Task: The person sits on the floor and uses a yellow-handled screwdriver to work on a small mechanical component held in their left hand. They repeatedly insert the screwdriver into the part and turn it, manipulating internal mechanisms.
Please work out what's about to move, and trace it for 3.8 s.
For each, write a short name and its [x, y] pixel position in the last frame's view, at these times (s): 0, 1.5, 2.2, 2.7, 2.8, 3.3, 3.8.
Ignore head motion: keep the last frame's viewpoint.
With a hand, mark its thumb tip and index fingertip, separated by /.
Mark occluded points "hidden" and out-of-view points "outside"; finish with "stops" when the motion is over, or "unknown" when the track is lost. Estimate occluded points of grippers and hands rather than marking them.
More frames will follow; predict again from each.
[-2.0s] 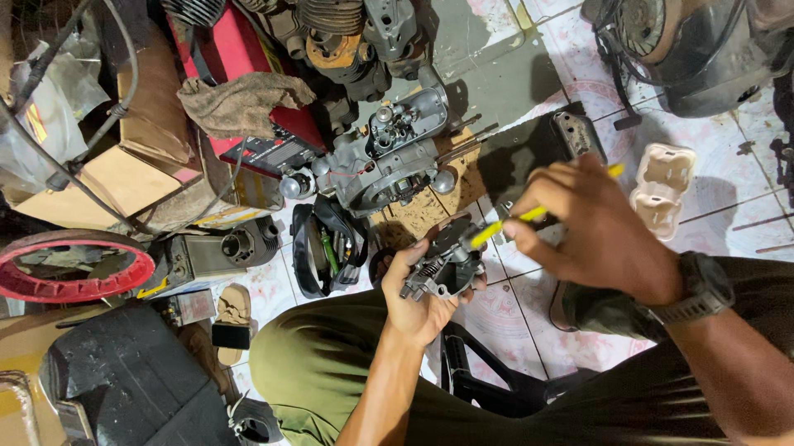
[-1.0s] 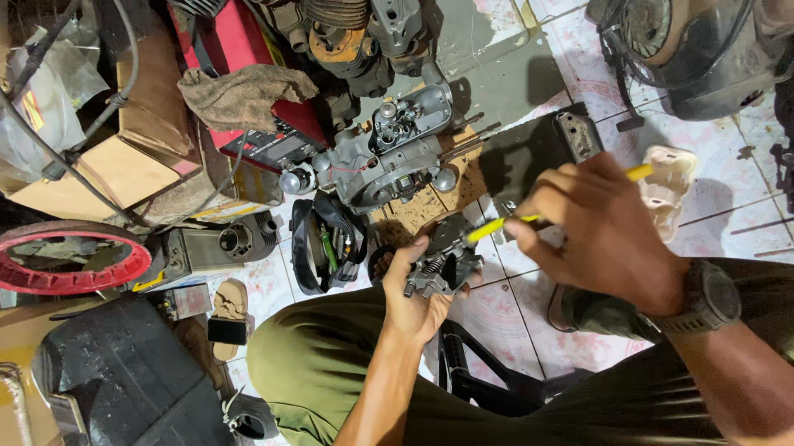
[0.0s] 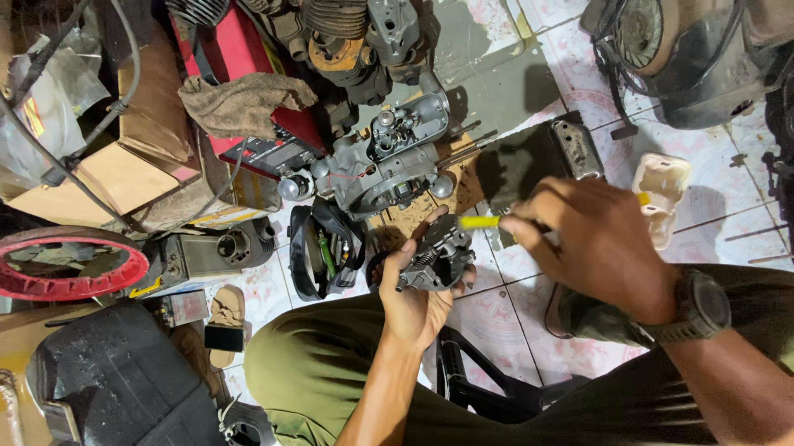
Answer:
left hand: [411, 244]/[445, 211] [397, 235]/[452, 217] [379, 240]/[446, 215] [384, 248]/[444, 215] [380, 249]/[443, 216] [367, 256]/[441, 221] [352, 255]/[414, 212]
right hand: [502, 221]/[528, 226] [494, 241]/[510, 236] [505, 227]/[513, 204] [499, 225]/[510, 212] [497, 230]/[505, 219] stops

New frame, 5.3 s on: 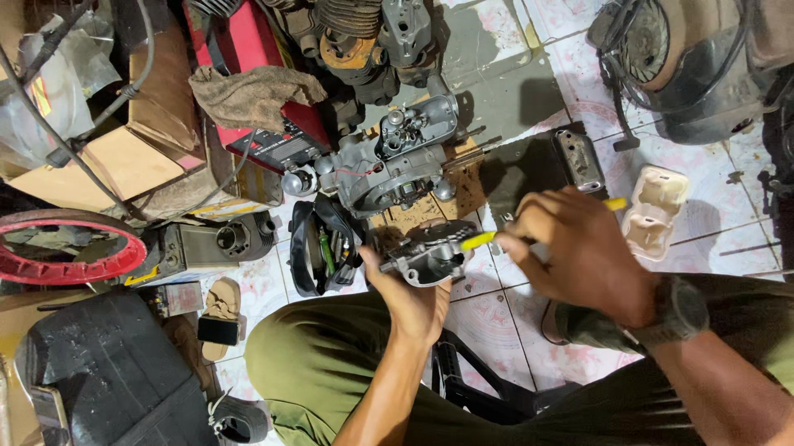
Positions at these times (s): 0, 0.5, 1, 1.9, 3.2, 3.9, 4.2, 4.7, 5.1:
left hand: [363, 249]/[423, 216] [360, 254]/[428, 224] [358, 255]/[422, 222] [353, 252]/[404, 212] [352, 253]/[408, 212] [355, 251]/[413, 213] [354, 249]/[409, 209] stops
right hand: [498, 237]/[524, 242] [499, 239]/[526, 245] [489, 248]/[517, 256] [493, 245]/[518, 254] [495, 242]/[525, 252] [487, 250]/[513, 258] [487, 247]/[517, 257] [488, 247]/[515, 256] [493, 244]/[517, 252]

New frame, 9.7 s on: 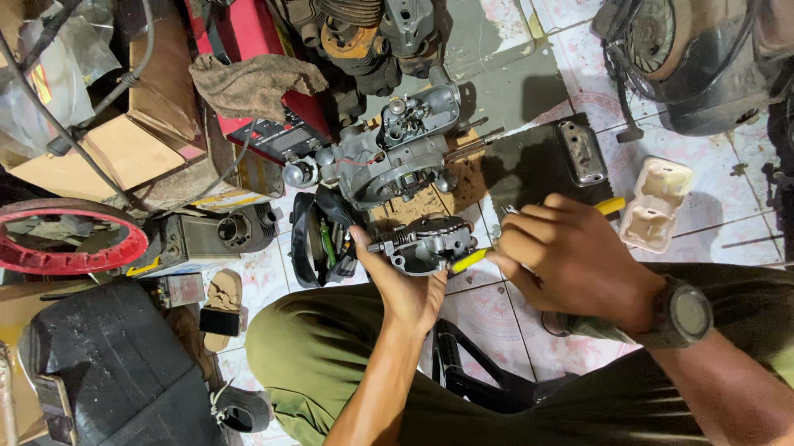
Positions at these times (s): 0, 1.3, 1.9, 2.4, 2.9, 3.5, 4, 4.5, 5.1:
right hand: [493, 247]/[517, 257] [497, 240]/[524, 249] [493, 248]/[516, 256] [495, 243]/[524, 252] [501, 238]/[526, 246] [497, 240]/[526, 248] [503, 236]/[531, 243] [503, 241]/[527, 249] [499, 245]/[524, 252]

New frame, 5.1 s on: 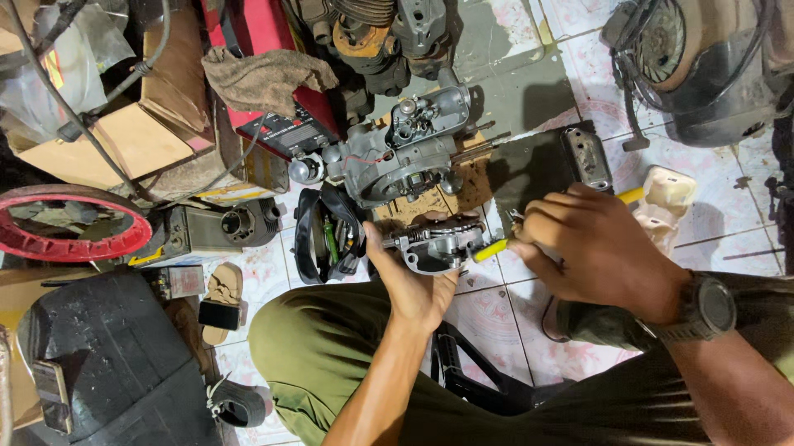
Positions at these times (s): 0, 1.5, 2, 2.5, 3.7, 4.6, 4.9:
left hand: [368, 224]/[429, 197] [387, 238]/[435, 205] [390, 238]/[437, 204] [390, 237]/[433, 204] [386, 230]/[453, 201] [417, 243]/[455, 211] [425, 238]/[471, 217]
right hand: [509, 246]/[533, 254] [494, 250]/[524, 257] [484, 263]/[505, 268] [485, 262]/[511, 266] [504, 270]/[514, 268] [497, 272]/[497, 272] [516, 264]/[495, 258]

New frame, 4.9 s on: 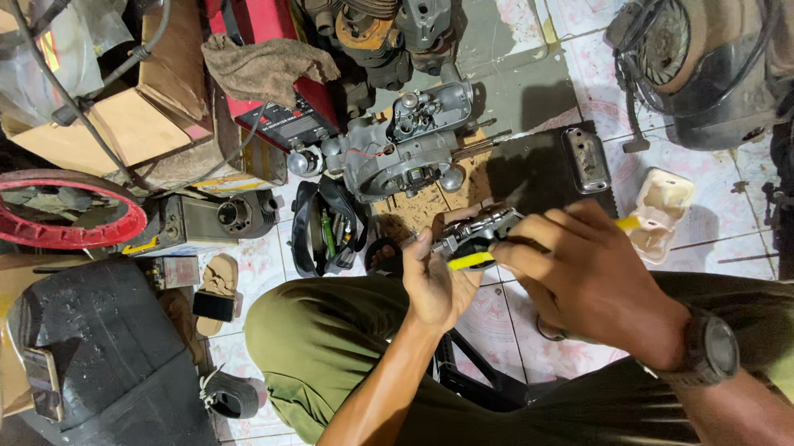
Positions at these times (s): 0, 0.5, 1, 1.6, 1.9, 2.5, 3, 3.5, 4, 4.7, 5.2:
left hand: [426, 233]/[473, 212] [425, 229]/[480, 219] [409, 223]/[478, 215] [405, 222]/[475, 215] [408, 224]/[487, 214] [400, 225]/[472, 213] [396, 224]/[467, 212] [398, 223]/[470, 210] [386, 224]/[449, 210] [388, 226]/[445, 210] [393, 227]/[450, 212]
right hand: [518, 261]/[497, 255] [518, 249]/[514, 252] [525, 250]/[510, 243] [532, 254]/[505, 241] [533, 254]/[506, 244] [532, 253]/[506, 243] [530, 250]/[519, 241] [527, 252]/[503, 243] [558, 231]/[540, 229] [548, 232]/[539, 231] [525, 249]/[514, 240]

